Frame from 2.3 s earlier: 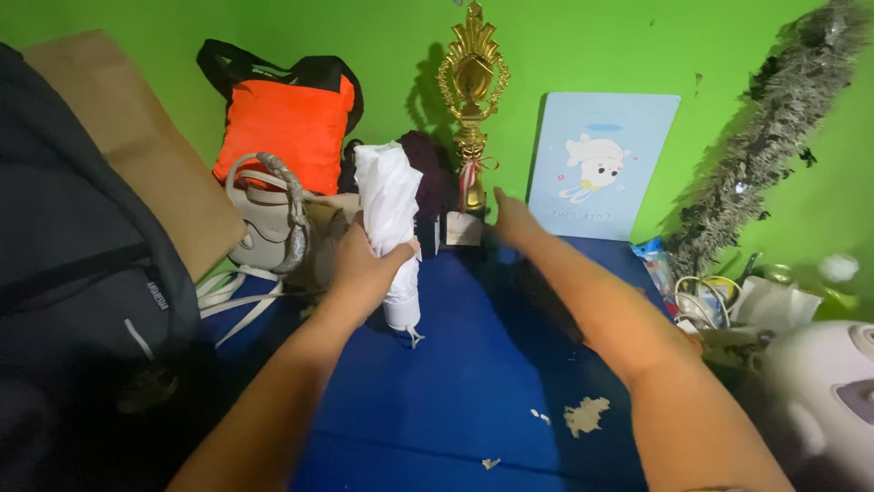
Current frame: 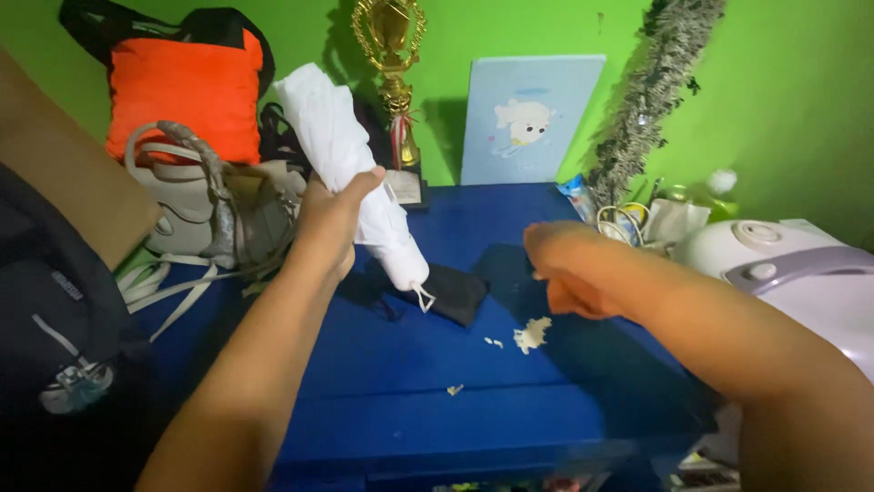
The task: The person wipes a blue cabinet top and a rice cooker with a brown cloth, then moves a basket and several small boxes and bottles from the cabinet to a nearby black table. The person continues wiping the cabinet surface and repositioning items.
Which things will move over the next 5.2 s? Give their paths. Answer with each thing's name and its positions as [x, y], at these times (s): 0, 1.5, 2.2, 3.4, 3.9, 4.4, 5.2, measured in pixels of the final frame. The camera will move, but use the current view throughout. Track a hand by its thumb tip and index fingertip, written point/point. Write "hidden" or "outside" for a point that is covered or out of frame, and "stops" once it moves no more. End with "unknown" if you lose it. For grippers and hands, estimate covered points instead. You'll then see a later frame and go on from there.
white folded umbrella: [352, 178] [487, 164] [466, 183] [492, 180] stops
black fabric pouch: [448, 291] [448, 291] [448, 291] [417, 281] [449, 159] [453, 161] [469, 161]
brown cloth: [574, 284] [554, 262] [554, 262] [554, 262] [554, 262] [554, 262] [567, 256]
left hand: [392, 166]/[351, 159] [476, 143]/[473, 166] [467, 186]/[465, 194] [385, 267]/[380, 262] [379, 224]/[375, 210] [370, 230]/[367, 215] [388, 231]/[388, 216]
right hand: [532, 271]/[536, 261] [521, 125]/[521, 111] [505, 197]/[500, 183] [415, 289]/[426, 260] [470, 156]/[468, 156] [462, 178]/[457, 154] [511, 266]/[523, 234]

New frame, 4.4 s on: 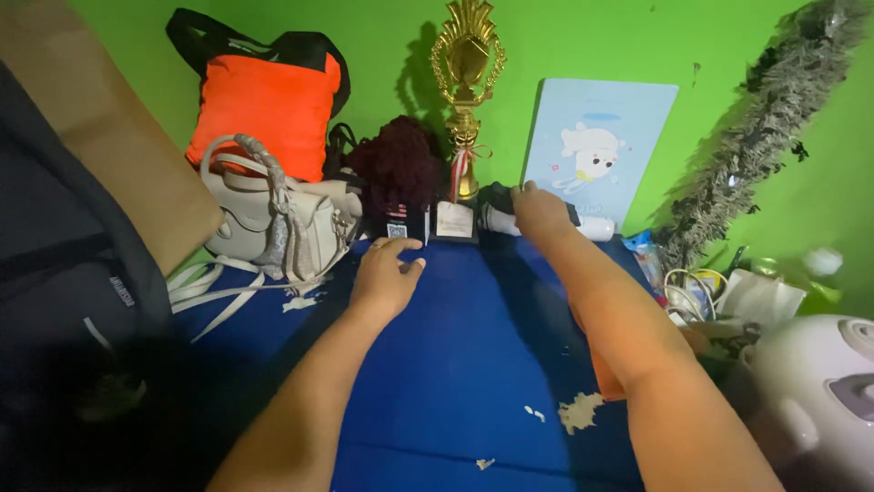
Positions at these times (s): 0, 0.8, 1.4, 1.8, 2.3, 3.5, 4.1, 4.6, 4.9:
black fabric pouch: [516, 201] [535, 201] stops
brown cloth: [599, 362] [641, 335] [678, 410] outside outside outside outside outside outside
left hand: [419, 265]/[420, 248] [438, 269]/[441, 253] [456, 274]/[461, 259] [561, 324]/[574, 302] [708, 465]/[719, 431] [865, 451]/[847, 390] outside/[857, 379] outside/[865, 344] outside/[871, 344]
right hand: [524, 219]/[522, 194] [567, 327]/[584, 292] [582, 351]/[625, 318] outside/[491, 409] outside outside outside outside [851, 328]/[856, 323]

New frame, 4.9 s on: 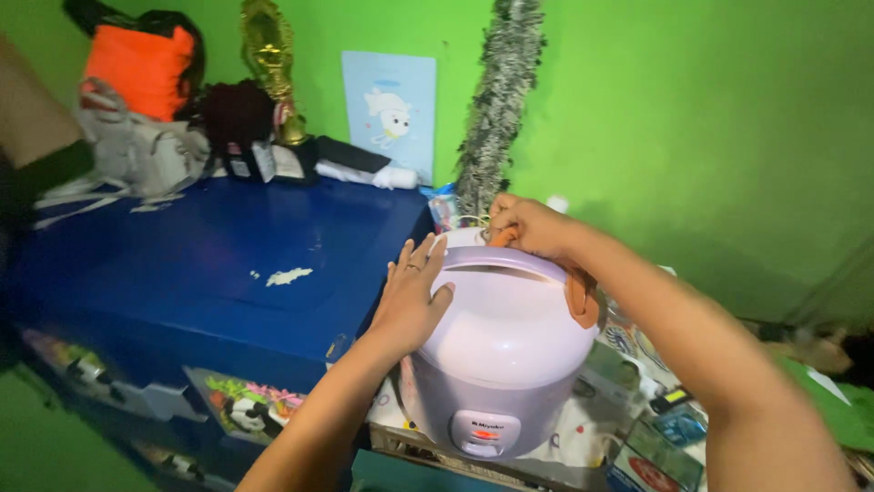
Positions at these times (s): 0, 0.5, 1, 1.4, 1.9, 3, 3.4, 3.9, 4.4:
brown cloth: [574, 284] [581, 264] [482, 233] [503, 240] [507, 218] [513, 234] [508, 229] [444, 218] [571, 248]
left hand: [448, 290]/[444, 242] [446, 288]/[444, 240] [441, 290]/[443, 241] [440, 289]/[441, 241] [438, 290]/[439, 240] [439, 286]/[439, 237] [438, 287]/[438, 236] [436, 284]/[426, 228] [435, 286]/[423, 230]
right hand: [500, 251]/[498, 246] [522, 255]/[527, 250] [485, 244]/[469, 225] [492, 244]/[465, 238] [520, 224]/[489, 201] [520, 254]/[506, 229] [516, 241]/[498, 212] [457, 225]/[440, 201] [562, 246]/[548, 243]

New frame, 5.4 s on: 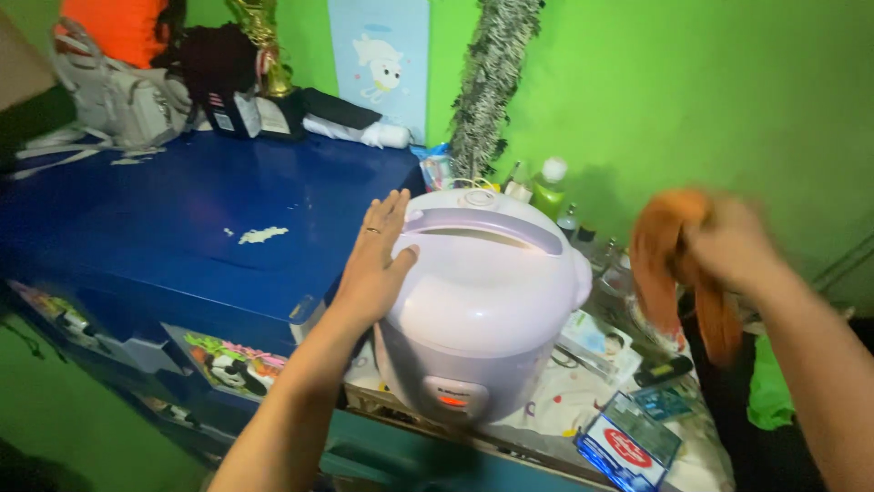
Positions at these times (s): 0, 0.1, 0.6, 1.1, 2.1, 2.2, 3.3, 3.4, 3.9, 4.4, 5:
brown cloth: [672, 260] [660, 197] [587, 269] [596, 231] [503, 260] [451, 264] [435, 251] [439, 233] [373, 227] [373, 213] [379, 211]
left hand: [410, 253]/[405, 196] [407, 256]/[403, 196] [407, 253]/[411, 201] [406, 252]/[411, 201] [452, 264]/[441, 187] [466, 271]/[456, 212] [458, 220]/[435, 209] [469, 242]/[441, 215] [465, 233]/[456, 216] [464, 219]/[458, 216] [465, 224]/[462, 215]
right hand: [694, 235]/[673, 215] [688, 197]/[677, 160] [609, 296]/[562, 261] [605, 247]/[586, 214] [558, 240]/[505, 148] [495, 251]/[434, 155] [563, 299]/[567, 296] [560, 299]/[565, 296] [564, 296]/[570, 292] [561, 296]/[567, 292] [586, 237]/[587, 237]

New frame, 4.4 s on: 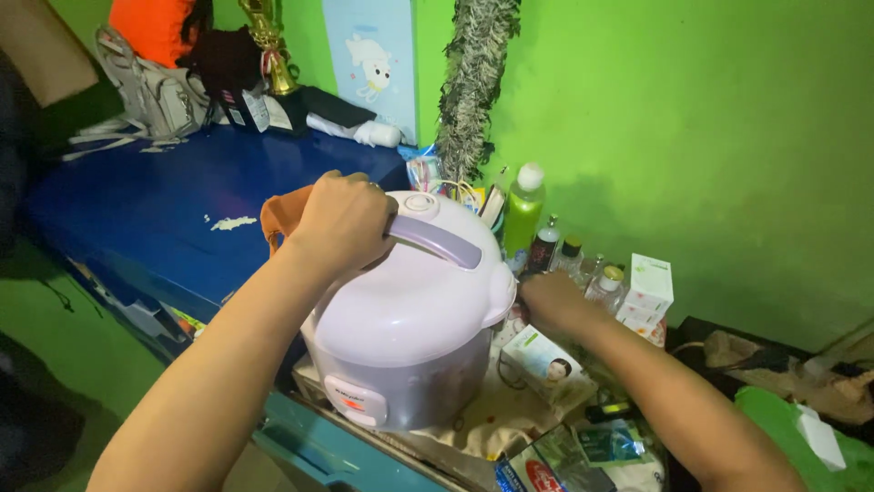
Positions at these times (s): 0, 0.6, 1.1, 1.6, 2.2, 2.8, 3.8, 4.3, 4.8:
brown cloth: [284, 216] [287, 215] [241, 366] [322, 463] [329, 459] [258, 386] [201, 301] [215, 289] [209, 285]
lilac rice cooker: [407, 314] [413, 313] [400, 311] [400, 311] [405, 314] [352, 216] [255, 146] [259, 145] [245, 143]
left hand: [387, 227]/[382, 224] [384, 232]/[381, 223] [253, 307]/[262, 288] [323, 399]/[329, 402] [318, 400]/[342, 403] [250, 318]/[280, 319] [176, 232]/[199, 243] [192, 225]/[213, 235] [189, 223]/[216, 242]
right hand: [524, 313]/[534, 309] [538, 253]/[542, 254] [407, 257]/[390, 212] [401, 242]/[381, 212] [398, 248]/[378, 206] [365, 117]/[338, 60] [263, 33]/outside [264, 43]/[245, 8] [252, 44]/[230, 13]

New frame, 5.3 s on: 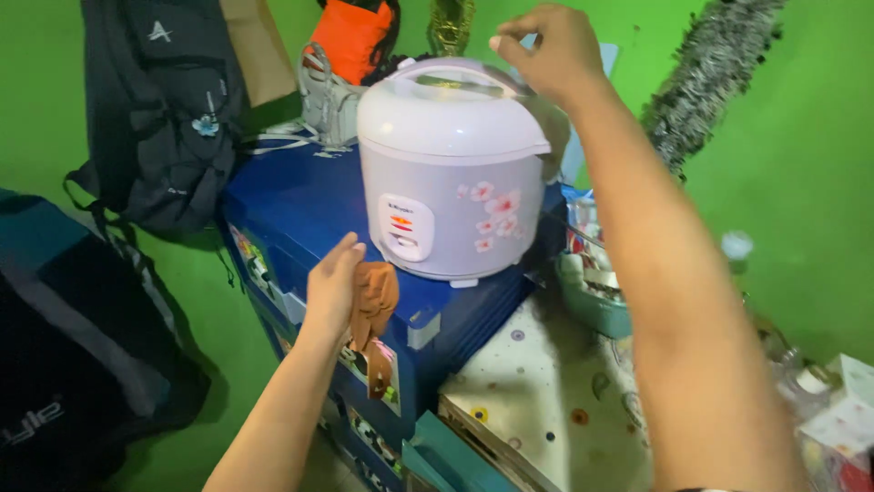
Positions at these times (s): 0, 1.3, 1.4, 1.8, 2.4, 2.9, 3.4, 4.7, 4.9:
brown cloth: [373, 312] [586, 478] [586, 469] [586, 471] [583, 469] [590, 463] [582, 452] [571, 449] [581, 456]
cream tube with yellow cap: hidden [528, 292] [528, 292] [528, 292] [527, 292] [533, 308] [578, 293] hidden hidden
teal basket of toiletries: [598, 298] [598, 298] [598, 298] [598, 298] [598, 298] [598, 298] [598, 298] [568, 307] [554, 314]
left hand: [359, 251]/[357, 240] [541, 343]/[542, 340] [529, 325]/[531, 318] [529, 298]/[530, 290] [525, 295]/[522, 297] [517, 327]/[518, 319] [553, 305]/[553, 297] [549, 305]/[552, 301] [534, 310]/[531, 313]
right hand: [499, 49]/[503, 38] [592, 443]/[585, 425] [580, 434]/[574, 420] [569, 425]/[566, 406] [579, 429]/[563, 399] [577, 421]/[575, 412] [565, 424]/[570, 412] [559, 435]/[561, 405] [562, 432]/[565, 412]

